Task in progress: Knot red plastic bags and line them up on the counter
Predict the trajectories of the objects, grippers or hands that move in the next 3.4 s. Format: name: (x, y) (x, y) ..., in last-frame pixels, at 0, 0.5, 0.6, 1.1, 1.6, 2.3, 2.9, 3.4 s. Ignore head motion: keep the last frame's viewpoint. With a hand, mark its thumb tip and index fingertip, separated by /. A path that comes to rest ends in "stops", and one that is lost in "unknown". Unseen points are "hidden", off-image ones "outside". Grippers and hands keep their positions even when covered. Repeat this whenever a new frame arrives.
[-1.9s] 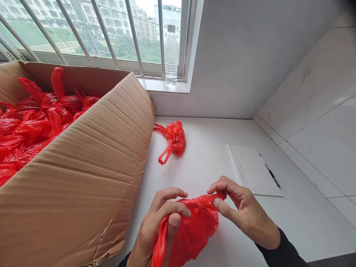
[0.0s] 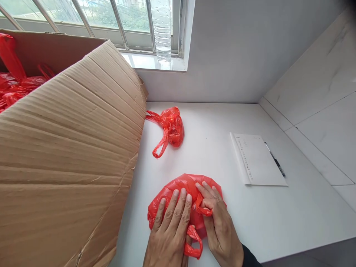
right hand: (205, 213)/(197, 205) (205, 214)/(196, 203) (204, 214)/(196, 205) (204, 214)/(196, 207) (204, 213)/(196, 208) (200, 213)/(197, 209) (199, 211)/(196, 189) (198, 210)/(196, 188)

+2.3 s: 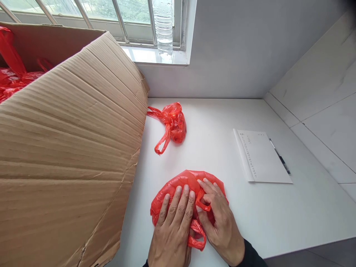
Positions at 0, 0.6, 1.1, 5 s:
left hand: (187, 223)/(195, 197) (188, 223)/(195, 197) (188, 221)/(196, 197) (175, 156)/(174, 155)
right hand: (202, 209)/(199, 205) (201, 207)/(198, 185) (200, 205)/(198, 184) unknown

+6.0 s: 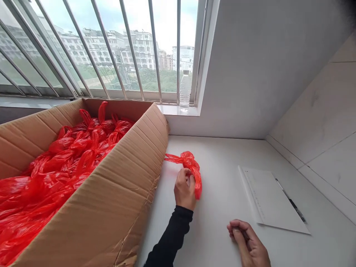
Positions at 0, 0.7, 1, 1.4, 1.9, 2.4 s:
red plastic bag: (192, 171) (214, 220) (214, 223) (212, 218) (216, 226) (212, 229)
left hand: (195, 174)/(193, 173) (198, 233)/(209, 221) (190, 232)/(199, 227) (175, 226)/(182, 216) (203, 245)/(213, 237) (189, 227)/(190, 220)
right hand: (236, 227)/(231, 226) (227, 233)/(222, 221) (235, 233)/(229, 225) (249, 229)/(242, 225) (226, 241)/(223, 238) (252, 235)/(248, 230)

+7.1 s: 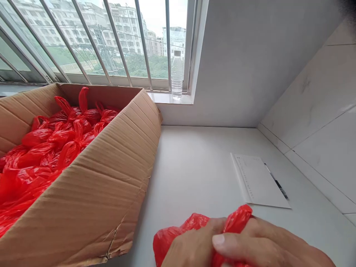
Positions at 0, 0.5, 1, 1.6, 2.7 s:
red plastic bag: hidden (202, 235) (190, 231) (196, 237) (204, 234)

